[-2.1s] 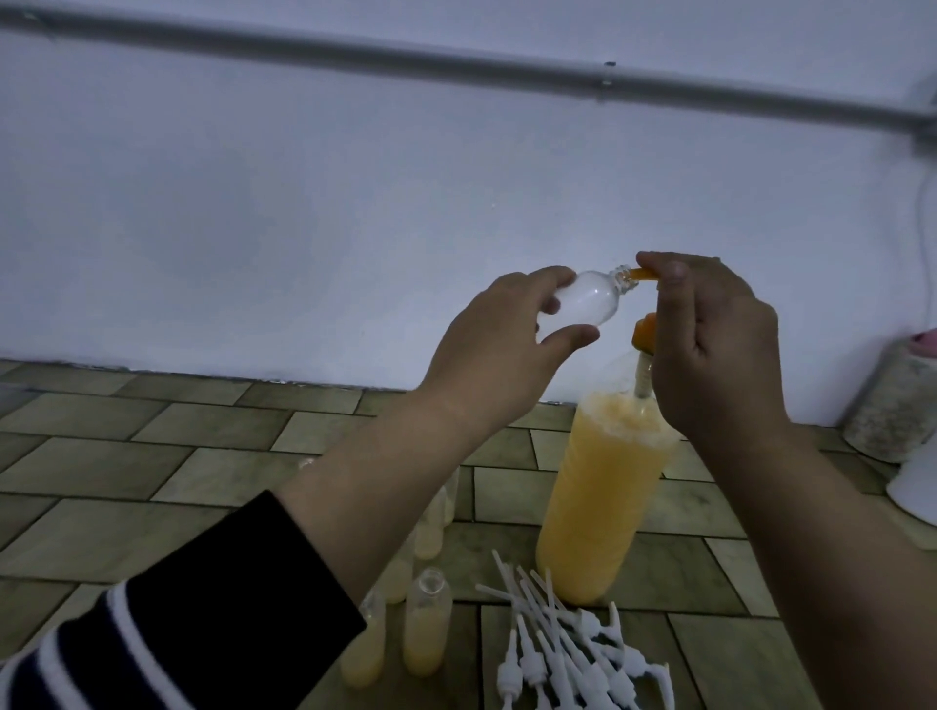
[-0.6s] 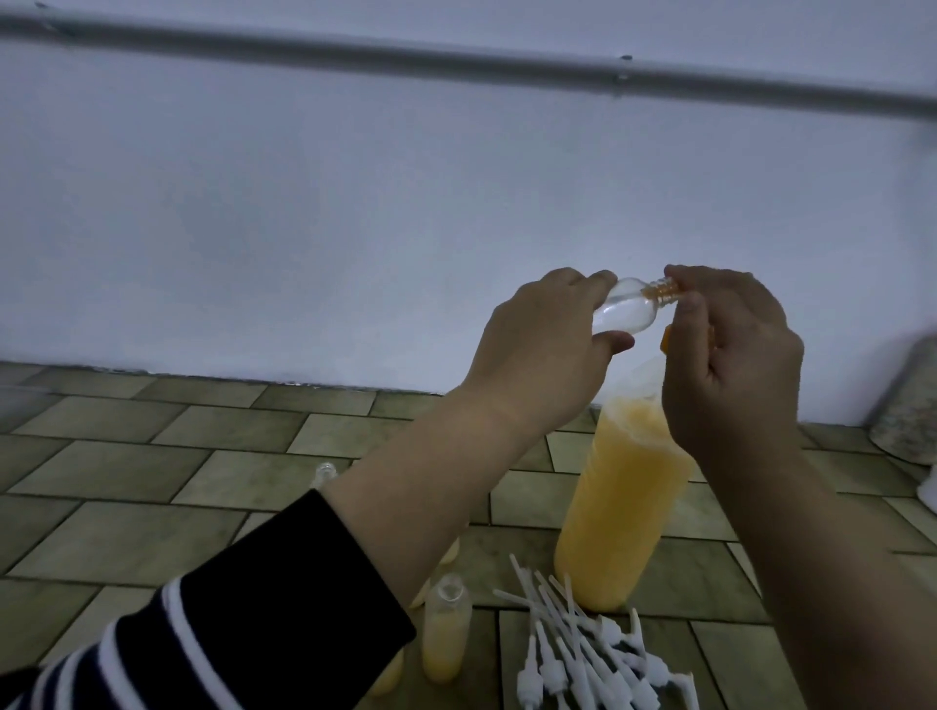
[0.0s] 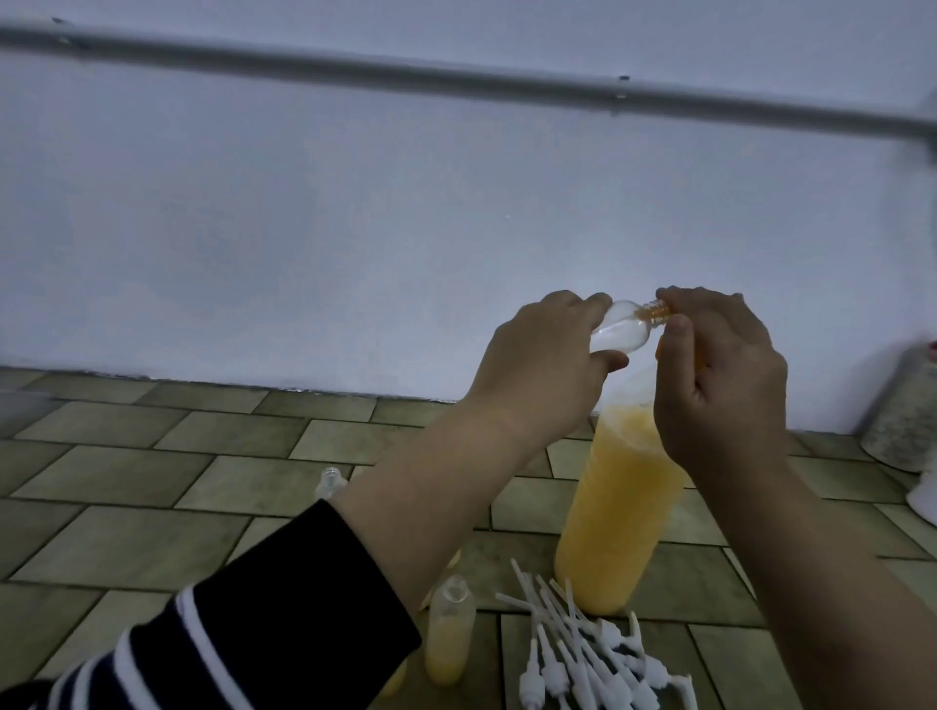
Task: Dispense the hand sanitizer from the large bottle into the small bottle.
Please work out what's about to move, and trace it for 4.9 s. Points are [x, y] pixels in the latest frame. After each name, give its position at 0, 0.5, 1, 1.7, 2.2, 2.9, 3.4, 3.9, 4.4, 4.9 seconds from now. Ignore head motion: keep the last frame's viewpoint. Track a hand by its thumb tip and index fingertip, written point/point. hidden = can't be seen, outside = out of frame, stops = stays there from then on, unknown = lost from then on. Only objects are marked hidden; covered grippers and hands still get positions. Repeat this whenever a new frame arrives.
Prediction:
small clear plastic bottle: [612, 331] [616, 334] [617, 331] [620, 325] [619, 329] [632, 328] [621, 312] [601, 324] [402, 399] [315, 597]
left hand: [626, 346]/[613, 294] [629, 351]/[617, 293] [629, 347]/[617, 292] [630, 340]/[621, 287] [628, 344]/[619, 290] [637, 341]/[632, 282] [629, 331]/[617, 275] [620, 343]/[596, 291] [420, 401]/[404, 335] [330, 608]/[330, 565]
right hand: [688, 314]/[663, 295] [696, 315]/[666, 303] [686, 318]/[670, 296] [685, 306]/[670, 281] [692, 308]/[670, 286] [696, 315]/[684, 288] [706, 288]/[675, 267] [694, 289]/[673, 261] [692, 289]/[667, 265] [696, 287]/[669, 270]

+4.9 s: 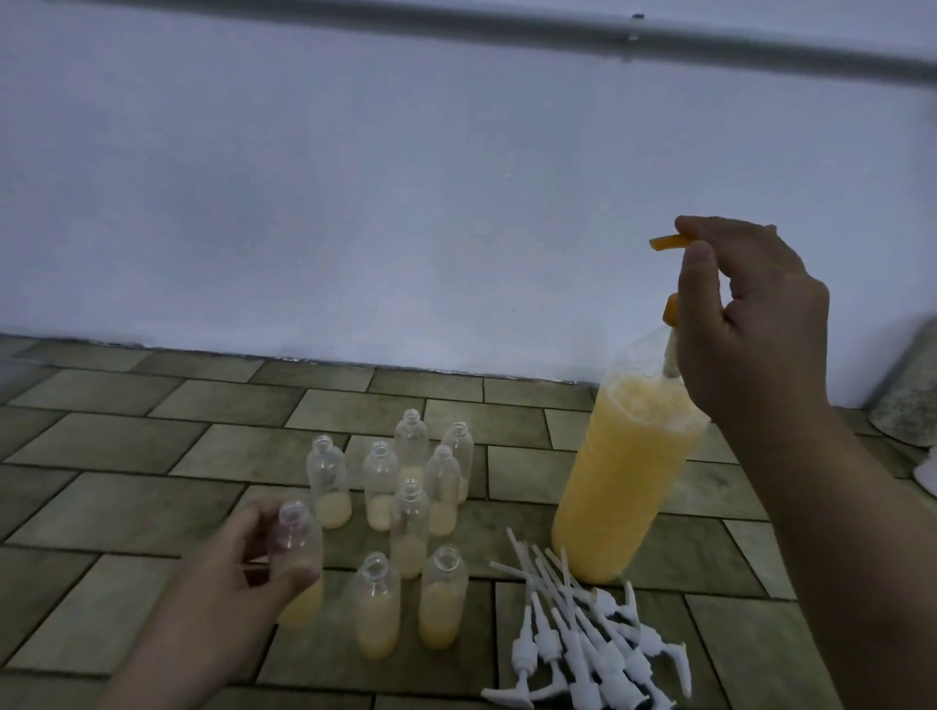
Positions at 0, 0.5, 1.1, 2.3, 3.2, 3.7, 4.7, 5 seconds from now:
small clear plastic bottle: [297, 565] [321, 582] [322, 583] [322, 583] hidden hidden hidden hidden
small clear plastic bottle: [329, 483] [329, 483] [329, 483] [357, 300] [607, 268] [622, 276] stops
left hand: [319, 575]/[317, 533] [336, 608]/[331, 548] [269, 496]/[267, 473] [381, 279]/[355, 256] [621, 290]/[602, 221] [635, 295]/[622, 236] [647, 301]/[629, 244] [642, 295]/[625, 246]
right hand: [710, 239]/[681, 224] [711, 240]/[680, 221] [713, 241]/[680, 222] [724, 233]/[677, 222] [727, 229]/[673, 223] [718, 253]/[677, 238] [701, 261]/[683, 237] [709, 247]/[677, 229]

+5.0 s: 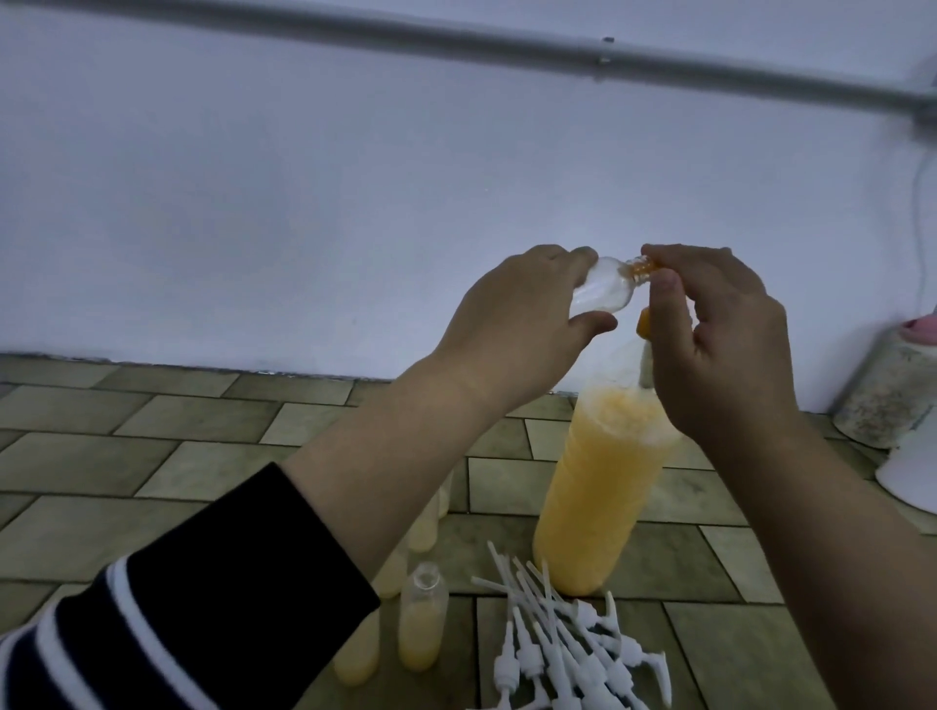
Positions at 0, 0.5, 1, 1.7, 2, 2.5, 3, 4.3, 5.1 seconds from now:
small clear plastic bottle: [597, 290] [597, 294] [596, 293] [598, 288] [595, 298] [598, 303] [598, 304] [575, 300] [243, 500]
left hand: [615, 311]/[598, 262] [615, 312]/[599, 261] [612, 313]/[598, 259] [615, 306]/[603, 251] [611, 318]/[597, 271] [615, 326]/[603, 275] [617, 322]/[601, 264] [597, 321]/[576, 264] [268, 491]/[255, 461]
right hand: [676, 265]/[647, 246] [672, 269]/[643, 262] [663, 273]/[642, 257] [662, 279]/[653, 248] [657, 285]/[643, 259] [658, 293]/[649, 265] [655, 297]/[650, 263] [676, 270]/[650, 249] [672, 274]/[652, 251]

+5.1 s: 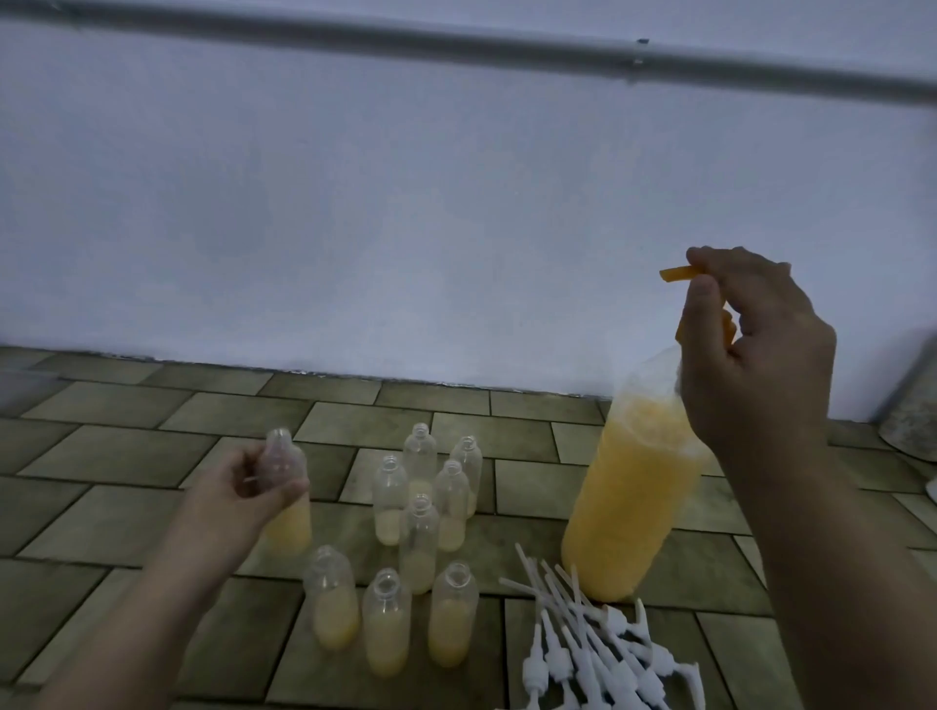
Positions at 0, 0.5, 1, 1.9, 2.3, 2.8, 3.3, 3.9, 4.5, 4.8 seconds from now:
small clear plastic bottle: [284, 493] [307, 539] [316, 545] [316, 545] hidden hidden hidden hidden hidden hidden
small clear plastic bottle: [389, 501] [389, 501] [389, 501] [391, 444] [540, 300] [603, 308] [634, 281] [635, 290] [624, 289] [617, 297]
left hand: [306, 486]/[293, 457] [316, 545]/[316, 510] [358, 448]/[353, 401] [409, 434]/[392, 408] [520, 233]/[539, 261] [615, 320]/[596, 294] [646, 300]/[628, 262] [652, 310]/[637, 259] [641, 307]/[620, 268] [628, 314]/[616, 279]
right hand: [714, 277]/[691, 254] [728, 277]/[695, 252] [723, 273]/[688, 258] [727, 270]/[688, 251] [730, 271]/[687, 251] [729, 269]/[690, 247] [722, 273]/[688, 248] [703, 292]/[689, 259] [720, 276]/[688, 250] [719, 275]/[689, 250]

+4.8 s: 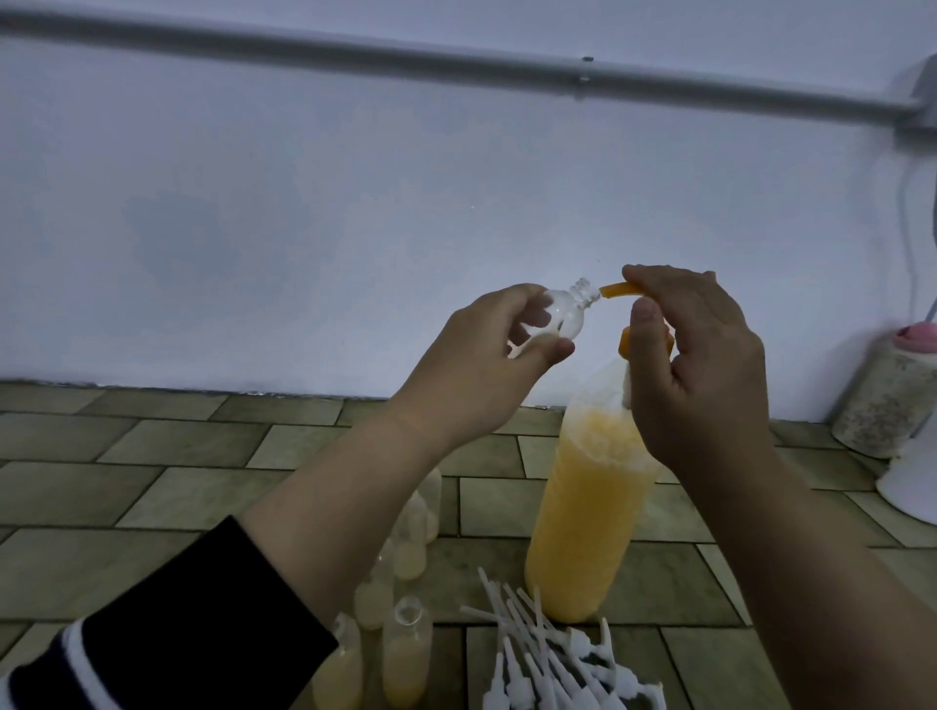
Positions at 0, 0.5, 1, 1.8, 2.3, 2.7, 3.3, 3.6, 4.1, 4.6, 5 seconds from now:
small clear plastic bottle: [555, 318] [571, 319] [573, 311] [567, 329] [567, 332] [572, 321] [572, 327] [576, 309] [575, 311] [577, 314] [571, 325]
left hand: [570, 334]/[559, 297] [586, 334]/[571, 287] [594, 323]/[576, 279] [587, 340]/[574, 298] [589, 342]/[577, 303] [591, 334]/[579, 293] [594, 338]/[582, 298] [595, 323]/[585, 281] [592, 326]/[584, 285] [595, 329]/[584, 289] [590, 341]/[581, 304]
right hand: [652, 295]/[628, 267] [632, 304]/[626, 272] [629, 296]/[626, 263] [619, 319]/[615, 289] [614, 322]/[615, 294] [619, 316]/[616, 285] [627, 318]/[619, 289] [642, 287]/[622, 270] [648, 286]/[620, 274] [655, 284]/[619, 275] [643, 300]/[613, 290]

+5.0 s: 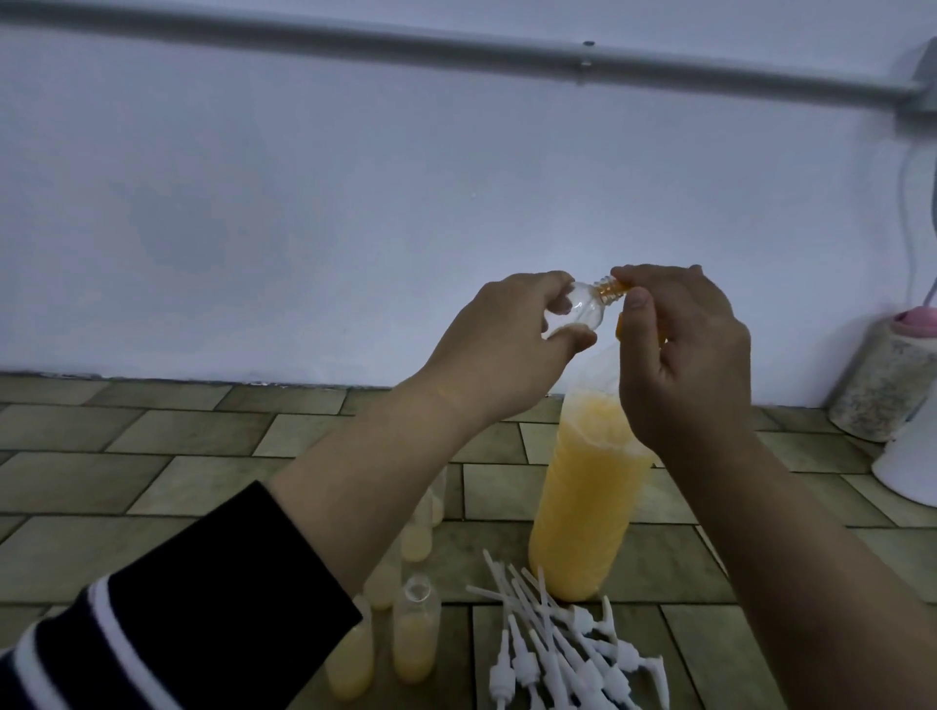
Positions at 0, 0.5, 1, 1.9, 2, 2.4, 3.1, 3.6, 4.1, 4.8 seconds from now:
small clear plastic bottle: [575, 309] [579, 310] [560, 290] [202, 486] [209, 497] [232, 514] [242, 516] stops
left hand: [594, 324]/[585, 288] [599, 322]/[590, 284] [581, 307]/[565, 261] [262, 457]/[256, 423] [265, 479]/[258, 446] [271, 520]/[272, 475] [255, 527]/[262, 488] [249, 438]/[241, 443] [403, 531]/[385, 480] [394, 563]/[391, 516]
right hand: [647, 283]/[616, 274] [649, 288]/[622, 273] [651, 268]/[629, 240] [660, 254]/[620, 244] [656, 259]/[623, 243] [658, 259]/[619, 247] [667, 258]/[631, 247] stops

